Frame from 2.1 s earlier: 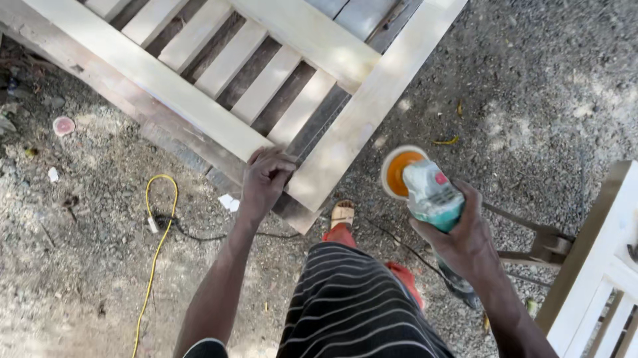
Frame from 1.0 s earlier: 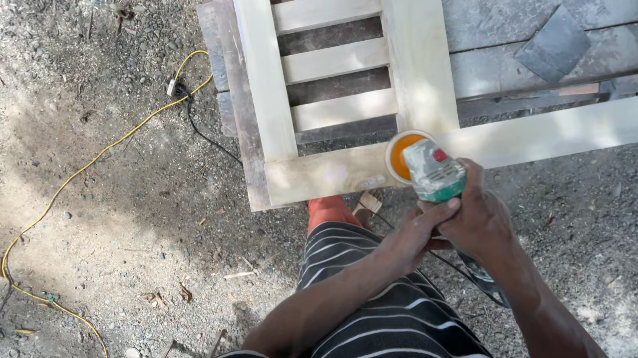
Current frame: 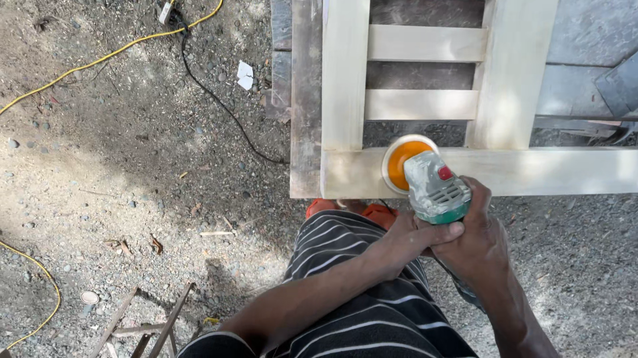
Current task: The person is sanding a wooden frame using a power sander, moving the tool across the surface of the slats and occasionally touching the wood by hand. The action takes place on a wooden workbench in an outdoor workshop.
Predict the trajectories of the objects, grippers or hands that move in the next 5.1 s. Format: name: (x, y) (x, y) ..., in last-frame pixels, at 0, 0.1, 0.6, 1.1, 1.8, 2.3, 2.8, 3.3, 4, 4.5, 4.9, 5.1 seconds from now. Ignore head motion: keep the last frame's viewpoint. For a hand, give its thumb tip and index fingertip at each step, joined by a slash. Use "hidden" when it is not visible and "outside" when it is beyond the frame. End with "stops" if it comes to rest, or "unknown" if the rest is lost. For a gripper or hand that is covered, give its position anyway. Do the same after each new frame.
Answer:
green and grey corded power sander with orange disc: (438, 195) (402, 199) (386, 195) (370, 190) (372, 206) (487, 196) (590, 195) (627, 198) (499, 206) outside outside outside
left hand: (456, 227)/(460, 220) (422, 232)/(431, 217) (406, 227)/(417, 220) (389, 222)/(402, 207) (392, 237)/(404, 224) (505, 231)/(500, 230) (608, 225)/(584, 223) (490, 211)/(499, 182) (425, 194)/(412, 143) (479, 198)/(477, 149) (539, 197)/(539, 148) (559, 196)/(560, 148)
right hand: (419, 222)/(462, 178) (391, 227)/(429, 179) (379, 222)/(409, 171) (369, 221)/(396, 170) (370, 236)/(399, 187) (465, 221)/(513, 189) (558, 210)/(613, 203) (596, 203)/outside (482, 222)/(528, 200) (616, 210)/outside outside outside

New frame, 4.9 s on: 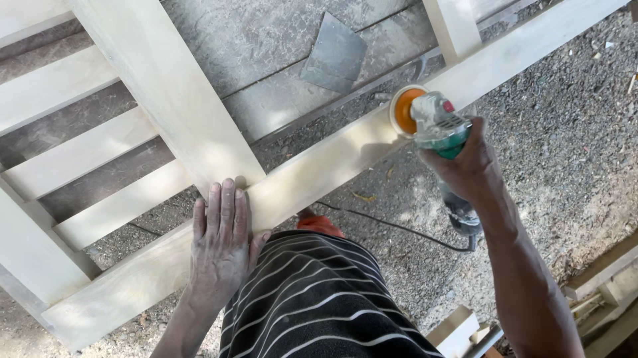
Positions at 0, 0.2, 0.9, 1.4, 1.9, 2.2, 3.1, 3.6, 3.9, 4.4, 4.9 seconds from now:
green and grey corded power sander with orange disc: (442, 130) (479, 114) (307, 210) (416, 161) (469, 117) (367, 178) (111, 328) (262, 253) (339, 202) (479, 113) (553, 61)
left hand: (269, 232)/(238, 190) (286, 222)/(257, 180) (180, 245)/(123, 216) (108, 273)/(18, 274) (287, 213)/(246, 187) (352, 270)/(343, 236) (133, 350)/(169, 313) (282, 281)/(298, 259) (358, 226)/(363, 214) (406, 193)/(390, 167) (343, 157)/(315, 134)
right hand: (424, 154)/(465, 124) (457, 132)/(498, 110) (309, 231)/(326, 188) (403, 183)/(435, 147) (434, 137)/(447, 109) (353, 203)/(377, 161) (152, 339)/(134, 293) (276, 272)/(279, 229) (349, 225)/(361, 182) (463, 135)/(500, 103) (529, 81)/(574, 54)

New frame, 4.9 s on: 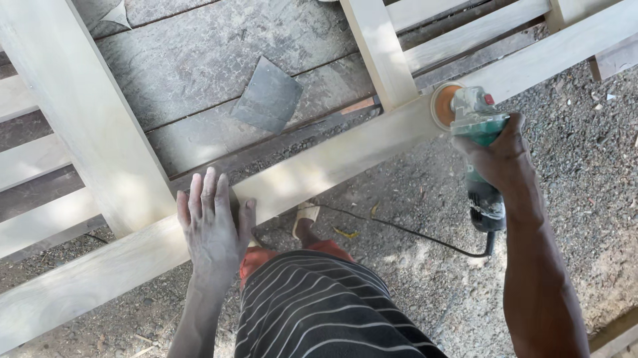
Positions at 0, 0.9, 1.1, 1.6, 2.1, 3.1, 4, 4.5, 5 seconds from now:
green and grey corded power sander with orange disc: (478, 121) (471, 122) (523, 98) (478, 118) (465, 129) (565, 70) outside outside outside
left hand: (249, 200)/(221, 175) (270, 185)/(253, 168) (270, 182)/(254, 169) (268, 182)/(251, 172) (275, 178)/(255, 160) (427, 127)/(404, 89) (555, 70)/(532, 31) (594, 57)/(577, 15) (577, 66)/(566, 31)
right hand: (455, 139)/(501, 117) (456, 143)/(489, 120) (504, 114)/(543, 89) (464, 139)/(497, 119) (452, 149)/(484, 120) (550, 88)/(584, 66) outside outside outside

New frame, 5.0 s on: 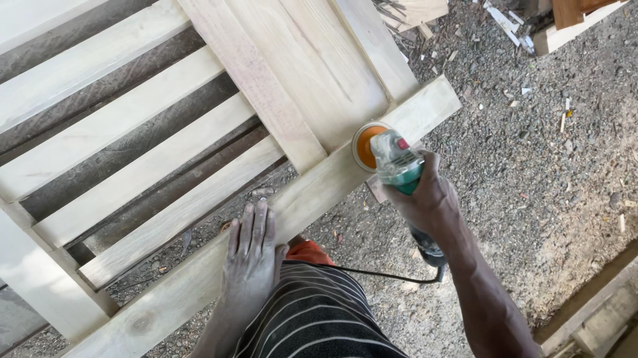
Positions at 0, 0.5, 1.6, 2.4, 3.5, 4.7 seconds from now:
green and grey corded power sander with orange disc: (399, 165) (465, 116) (467, 110) (292, 243) outside (327, 108)
left hand: (288, 247)/(268, 211) (286, 247)/(258, 212) (303, 236)/(267, 200) (250, 333)/(263, 301) outside (250, 333)/(247, 336)
right hand: (393, 184)/(424, 154) (449, 134)/(483, 118) (449, 127)/(487, 109) (282, 274)/(311, 231) outside (311, 75)/(312, 57)

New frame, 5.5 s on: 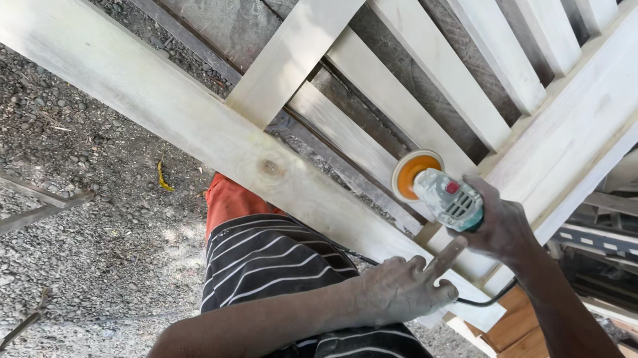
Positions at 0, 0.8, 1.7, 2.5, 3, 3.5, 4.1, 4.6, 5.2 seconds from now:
green and grey corded power sander with orange disc: (450, 201) (415, 183) (370, 137) (348, 129) (343, 132) (361, 133) (404, 186) (434, 218) (454, 232)
left hand: (433, 297)/(443, 284) (400, 270)/(396, 257) (369, 232)/(367, 217) (353, 226)/(348, 215) (350, 229)/(354, 215) (365, 230)/(365, 217) (399, 269)/(397, 259) (422, 296)/(423, 282) (438, 298)/(437, 286)
right hand: (453, 232)/(475, 180) (411, 213)/(436, 159) (373, 173)/(393, 110) (351, 167)/(370, 100) (344, 167)/(365, 101) (359, 171)/(385, 106) (400, 214)/(426, 165) (429, 242)/(457, 202) (446, 257)/(478, 219)

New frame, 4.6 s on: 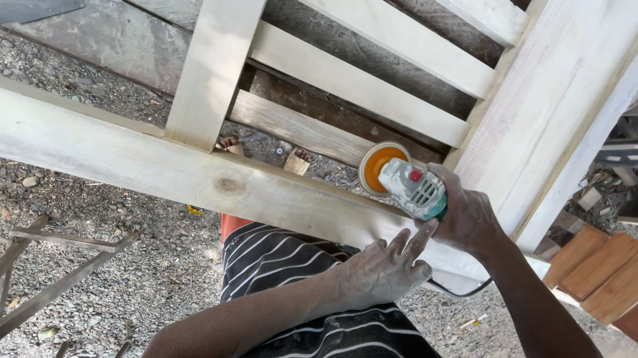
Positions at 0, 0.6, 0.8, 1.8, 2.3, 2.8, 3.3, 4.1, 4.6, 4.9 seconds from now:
green and grey corded power sander with orange disc: (414, 189) (445, 198) (453, 193) (347, 148) (314, 138) (408, 180) (438, 201) (436, 183) (335, 142) (285, 125)
left hand: (417, 275)/(415, 260) (441, 272)/(438, 260) (445, 267)/(444, 256) (359, 230)/(355, 221) (331, 229)/(326, 215) (414, 258)/(412, 246) (441, 268)/(434, 259) (449, 255)/(441, 247) (367, 227)/(359, 205) (323, 213)/(316, 203)
right hand: (417, 215)/(434, 166) (444, 225)/(468, 177) (452, 218)/(477, 173) (353, 178)/(369, 121) (324, 164)/(341, 109) (409, 205)/(433, 157) (440, 222)/(461, 178) (438, 208)/(458, 159) (346, 167)/(355, 111) (302, 148)/(305, 86)

